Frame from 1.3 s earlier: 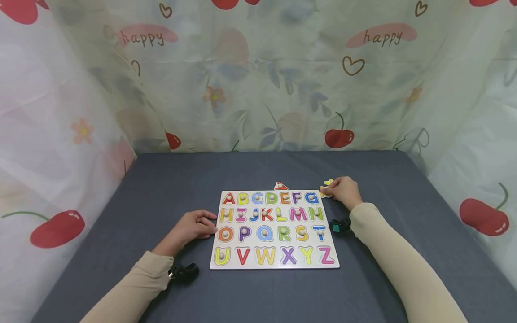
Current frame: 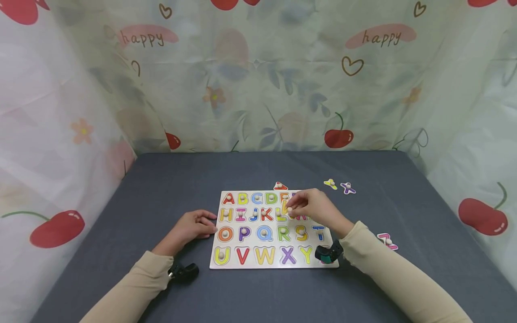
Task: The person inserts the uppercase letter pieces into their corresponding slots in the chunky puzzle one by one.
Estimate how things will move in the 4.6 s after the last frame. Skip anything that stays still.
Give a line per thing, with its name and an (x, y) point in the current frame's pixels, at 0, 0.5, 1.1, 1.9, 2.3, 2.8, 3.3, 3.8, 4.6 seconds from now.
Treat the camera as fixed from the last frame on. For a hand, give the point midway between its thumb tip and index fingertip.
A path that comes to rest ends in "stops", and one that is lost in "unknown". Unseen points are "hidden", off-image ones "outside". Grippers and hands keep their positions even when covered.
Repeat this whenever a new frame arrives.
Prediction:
yellow-orange letter W puzzle piece: (285, 207) (269, 240) (263, 256) stops
purple letter X puzzle piece: (348, 188) (348, 188) (348, 188) (348, 188) (348, 188) (348, 188) (348, 188) (345, 188) (328, 185)
right hand: (287, 209) (268, 239) (264, 253) (263, 253) (263, 252) (302, 192) (343, 172) (342, 187) (326, 184)

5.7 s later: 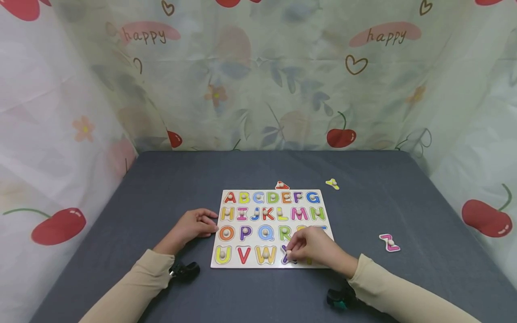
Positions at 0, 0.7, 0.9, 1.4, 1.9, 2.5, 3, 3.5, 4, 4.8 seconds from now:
yellow letter Y puzzle piece: (333, 184) (333, 184) (333, 184) (333, 184) (333, 184) (332, 183) (332, 183) (324, 181) (312, 213) (307, 255)
right hand: (287, 252) (286, 253) (286, 253) (286, 248) (306, 197) (330, 178) (330, 182) (323, 182) (309, 213) (304, 253)

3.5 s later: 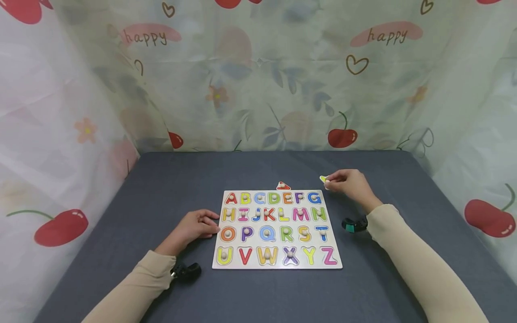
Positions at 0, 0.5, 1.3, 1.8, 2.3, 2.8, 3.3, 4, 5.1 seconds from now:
yellow letter Y puzzle piece: (326, 181) (313, 214) (308, 256) stops
right hand: (324, 182) (310, 214) (306, 253) (307, 253) (307, 254) (307, 254) (307, 254) (307, 254) (308, 248)

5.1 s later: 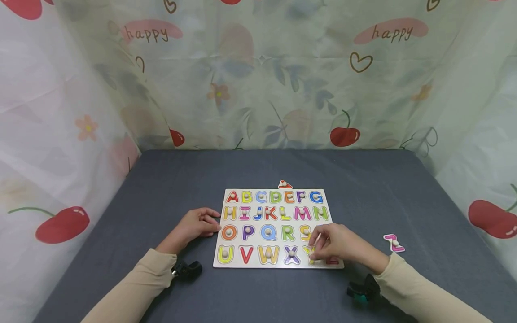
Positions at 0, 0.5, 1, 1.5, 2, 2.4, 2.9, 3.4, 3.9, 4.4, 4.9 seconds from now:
red letter V puzzle piece: (285, 185) (285, 185) (285, 185) (284, 185) (285, 184) (278, 179) (249, 232) (244, 255) stops
right hand: (310, 247) (312, 196) (288, 175) (282, 184) (284, 182) (278, 179) (252, 228) (245, 250) (246, 249) (246, 250) (250, 244)

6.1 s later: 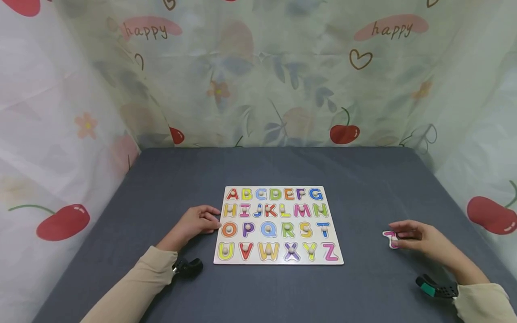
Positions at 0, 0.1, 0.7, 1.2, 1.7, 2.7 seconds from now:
pink letter Z puzzle piece: (392, 239) (392, 239) (382, 233) (343, 234) (331, 250) (329, 251)
right hand: (385, 230) (386, 233) (374, 231) (338, 232) (325, 247) (323, 248)

